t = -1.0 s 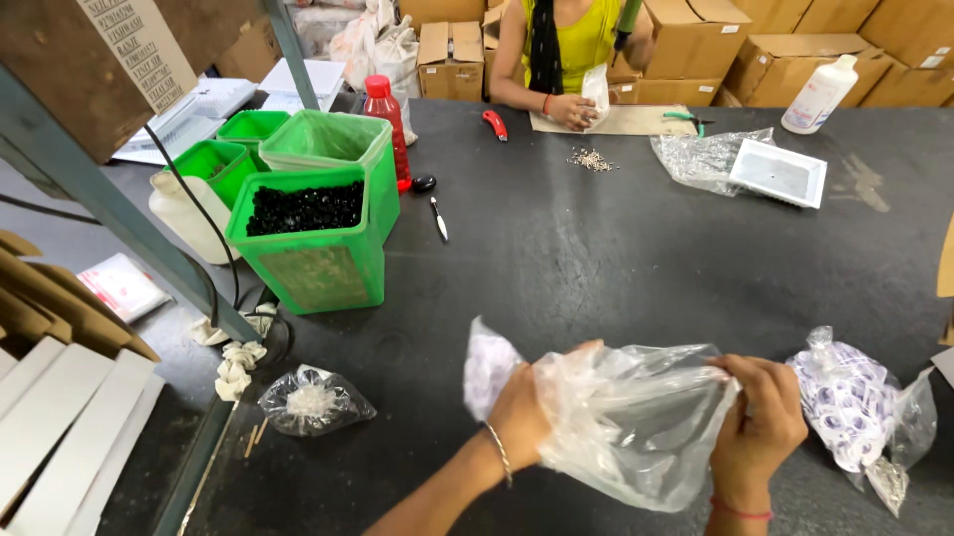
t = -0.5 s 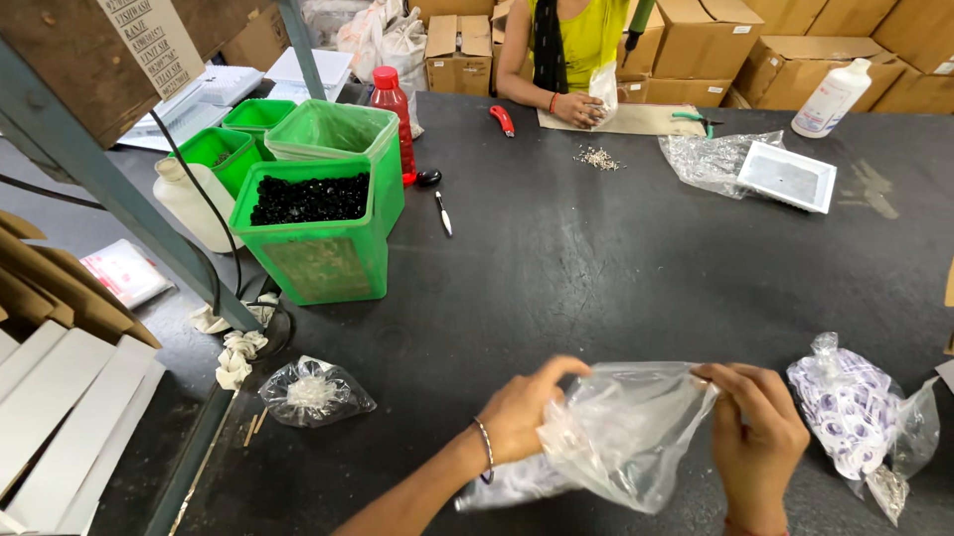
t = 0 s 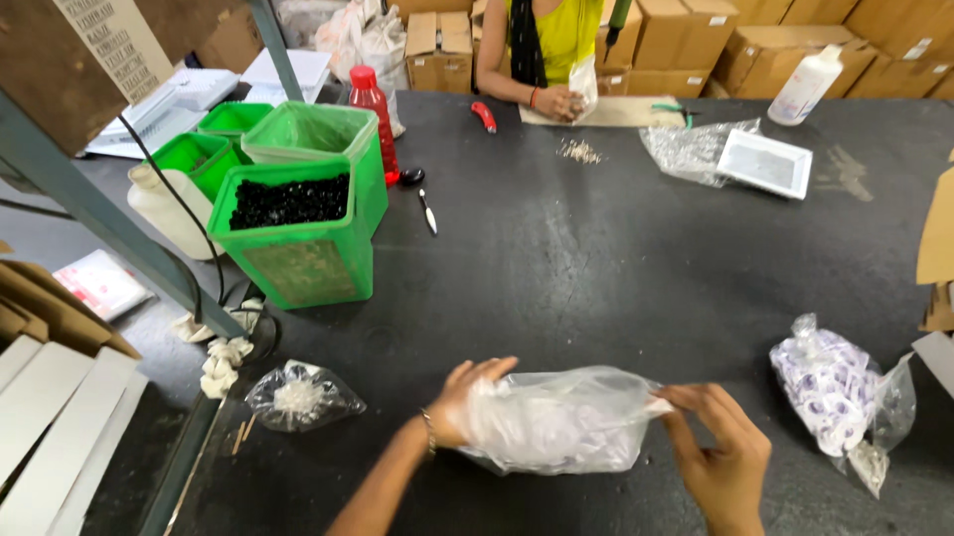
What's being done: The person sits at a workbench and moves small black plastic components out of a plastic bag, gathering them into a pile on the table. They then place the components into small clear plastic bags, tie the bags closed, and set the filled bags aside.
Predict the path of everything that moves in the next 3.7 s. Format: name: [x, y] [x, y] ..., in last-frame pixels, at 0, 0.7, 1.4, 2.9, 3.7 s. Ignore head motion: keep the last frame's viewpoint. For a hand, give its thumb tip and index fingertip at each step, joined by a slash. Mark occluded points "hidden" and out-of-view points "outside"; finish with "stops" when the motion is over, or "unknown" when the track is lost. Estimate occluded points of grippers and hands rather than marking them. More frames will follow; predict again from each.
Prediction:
clear plastic bag of purple-and-white packets: [555, 424] [576, 440] [627, 373] [492, 478] [472, 519]
left hand: [527, 441]/[524, 348] [584, 443]/[587, 407] [623, 329]/[600, 307] [511, 484]/[505, 445] [486, 506]/[489, 479]
right hand: [661, 405]/[664, 389] [696, 409]/[698, 400] [535, 378]/[532, 384] [527, 440]/[521, 428] [511, 478]/[499, 468]

